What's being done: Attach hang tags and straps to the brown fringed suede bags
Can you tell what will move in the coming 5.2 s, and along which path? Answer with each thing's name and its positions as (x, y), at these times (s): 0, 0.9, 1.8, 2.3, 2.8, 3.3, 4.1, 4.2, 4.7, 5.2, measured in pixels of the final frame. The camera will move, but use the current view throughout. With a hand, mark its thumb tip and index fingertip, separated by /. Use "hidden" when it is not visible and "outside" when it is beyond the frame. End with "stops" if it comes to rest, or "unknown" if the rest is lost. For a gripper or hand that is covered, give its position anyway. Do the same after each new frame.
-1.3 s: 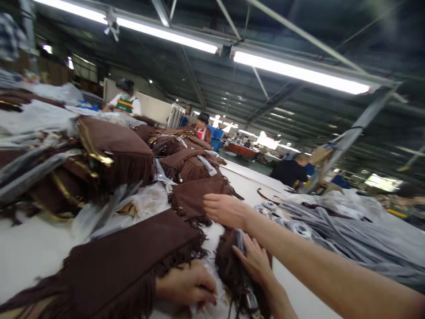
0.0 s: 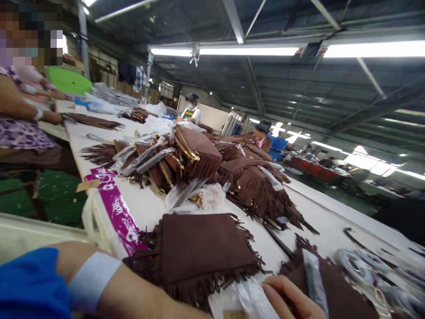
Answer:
brown fringed suede bag: (203, 248) (210, 233) (225, 242) (219, 239) (223, 226) (224, 232) (246, 228) (248, 228) (257, 225) (267, 227)
brown paper hang tag with string: hidden hidden hidden hidden (217, 277) (243, 260) hidden hidden hidden hidden

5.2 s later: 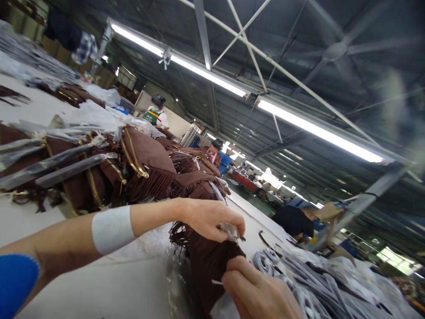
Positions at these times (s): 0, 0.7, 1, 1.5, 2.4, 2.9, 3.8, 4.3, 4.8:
brown fringed suede bag: (211, 266) (211, 273) (216, 276) (215, 275) (215, 276) (216, 275) (213, 277) (189, 280) (148, 310)
brown paper hang tag with string: hidden (251, 316) outside (288, 314) (267, 287) (267, 304) (253, 288) (217, 304) outside
left hand: (224, 237)/(243, 243) (226, 235)/(240, 238) (238, 238)/(245, 237) (241, 241)/(248, 233) (239, 242)/(246, 232) (242, 240)/(240, 232) (246, 221)/(241, 222) (215, 235)/(210, 225) (185, 250)/(179, 261)

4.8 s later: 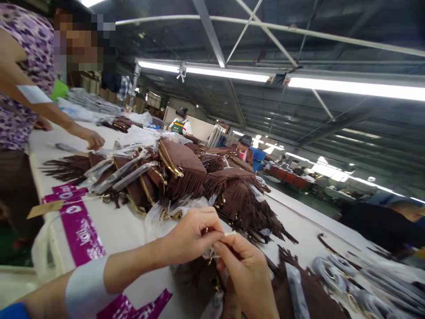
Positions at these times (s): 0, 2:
brown paper hang tag with string: (230, 301) (229, 291)
left hand: (224, 234)/(219, 243) (229, 249)/(223, 254)
right hand: (216, 242)/(214, 250) (220, 259)/(218, 272)

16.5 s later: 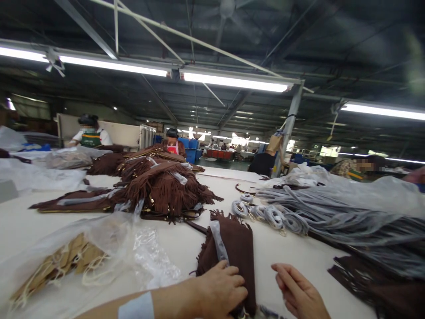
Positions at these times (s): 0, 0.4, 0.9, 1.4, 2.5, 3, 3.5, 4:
brown fringed suede bag: (229, 259) (232, 261) (226, 236) (226, 219) (250, 298) (247, 301) (229, 297) (224, 301)
left hand: outside/(243, 297) (247, 310)/(249, 293) (233, 228)/(229, 236) (226, 192)/(218, 198) outside outside outside outside
right hand: (275, 265)/(270, 274) (286, 273)/(285, 287) (294, 272)/(289, 279) (284, 272)/(276, 279) (284, 274)/(281, 278) (276, 276)/(274, 282) (265, 278)/(266, 290) (280, 274)/(280, 279)

